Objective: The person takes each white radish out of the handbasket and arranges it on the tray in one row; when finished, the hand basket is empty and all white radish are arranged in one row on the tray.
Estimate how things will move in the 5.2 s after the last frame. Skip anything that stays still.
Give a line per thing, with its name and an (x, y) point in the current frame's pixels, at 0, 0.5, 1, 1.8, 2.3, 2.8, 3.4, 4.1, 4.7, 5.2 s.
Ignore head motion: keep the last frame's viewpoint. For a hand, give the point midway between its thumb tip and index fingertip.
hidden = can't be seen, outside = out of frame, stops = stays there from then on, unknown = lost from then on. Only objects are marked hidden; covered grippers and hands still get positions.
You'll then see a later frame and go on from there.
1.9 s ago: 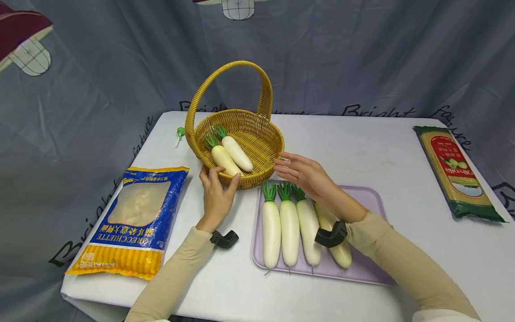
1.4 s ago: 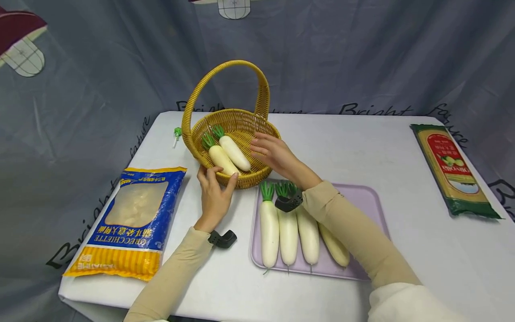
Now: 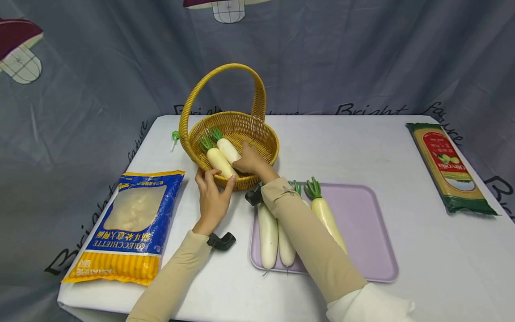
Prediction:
white radish with green top: (231, 154) (231, 154) (231, 154) (231, 156) (231, 155) (230, 156) (229, 152) (248, 146) (311, 167) (344, 208)
right hand: (242, 152) (243, 154) (243, 155) (237, 158) (236, 156) (236, 153) (237, 149) (260, 143) (324, 168) (359, 211)

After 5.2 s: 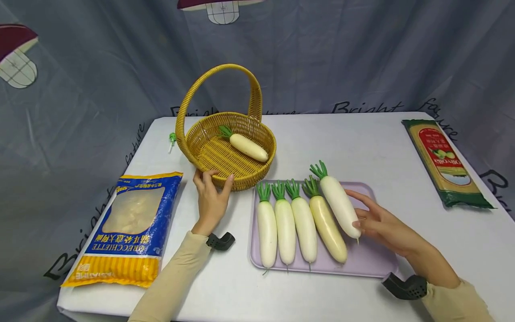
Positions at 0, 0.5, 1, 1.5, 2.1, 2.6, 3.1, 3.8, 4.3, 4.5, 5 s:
white radish with green top: (340, 205) (348, 227) (345, 230) (344, 233) (343, 211) stops
right hand: (356, 208) (365, 230) (356, 235) (351, 234) (352, 225) (332, 185) (287, 145) (256, 133) (250, 138) (254, 139) (254, 143)

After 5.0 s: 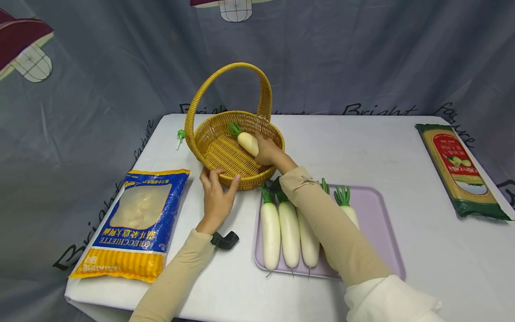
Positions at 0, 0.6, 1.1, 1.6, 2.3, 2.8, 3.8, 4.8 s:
cream-white radish with green top: (252, 147) (250, 152) (245, 154) (242, 160) (246, 151) (275, 139) (375, 208) (376, 242)
right hand: (262, 143) (256, 145) (251, 150) (248, 157) (258, 145) (288, 134) (387, 210) (379, 248)

